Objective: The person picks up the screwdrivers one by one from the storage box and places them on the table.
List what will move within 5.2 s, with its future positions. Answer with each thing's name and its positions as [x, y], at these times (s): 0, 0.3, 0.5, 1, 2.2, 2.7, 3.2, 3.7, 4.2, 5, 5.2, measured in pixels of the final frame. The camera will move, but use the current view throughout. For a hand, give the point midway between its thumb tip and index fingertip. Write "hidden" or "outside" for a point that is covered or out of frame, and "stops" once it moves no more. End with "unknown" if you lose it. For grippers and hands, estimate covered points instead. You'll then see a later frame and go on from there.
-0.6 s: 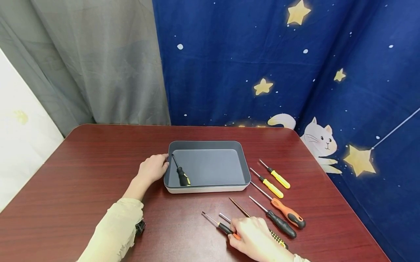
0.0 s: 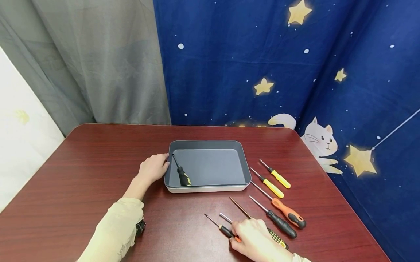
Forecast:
right hand: [232, 241] [232, 241] [232, 241] [229, 237] [209, 164] [202, 159] [196, 160] [189, 163] [185, 166] [181, 170] [180, 172]

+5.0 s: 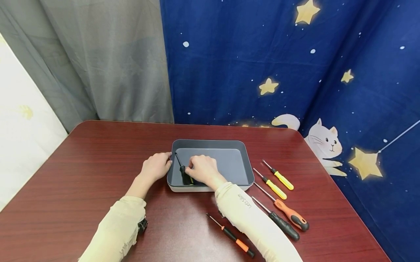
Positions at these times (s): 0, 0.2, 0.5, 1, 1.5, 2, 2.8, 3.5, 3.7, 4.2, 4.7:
short black screwdriver with yellow accents: [183, 171] [183, 171] [184, 171] [184, 170] [184, 170] [184, 170] [187, 165] stops

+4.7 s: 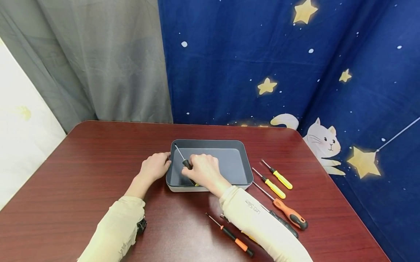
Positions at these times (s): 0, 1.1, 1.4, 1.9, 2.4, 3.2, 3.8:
short black screwdriver with yellow accents: [187, 164] [191, 172] [192, 174] [192, 179] [192, 184] [192, 192] [192, 201]
right hand: [186, 170] [191, 178] [191, 180] [191, 185] [191, 190] [192, 199] [191, 208]

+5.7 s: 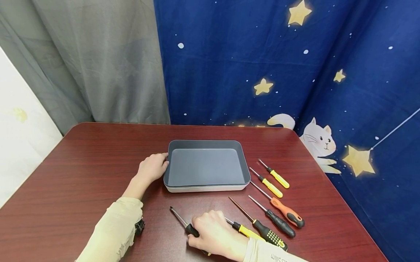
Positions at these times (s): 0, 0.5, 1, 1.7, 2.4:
right hand: [192, 236] [191, 239] [192, 240] [192, 241] [192, 245]

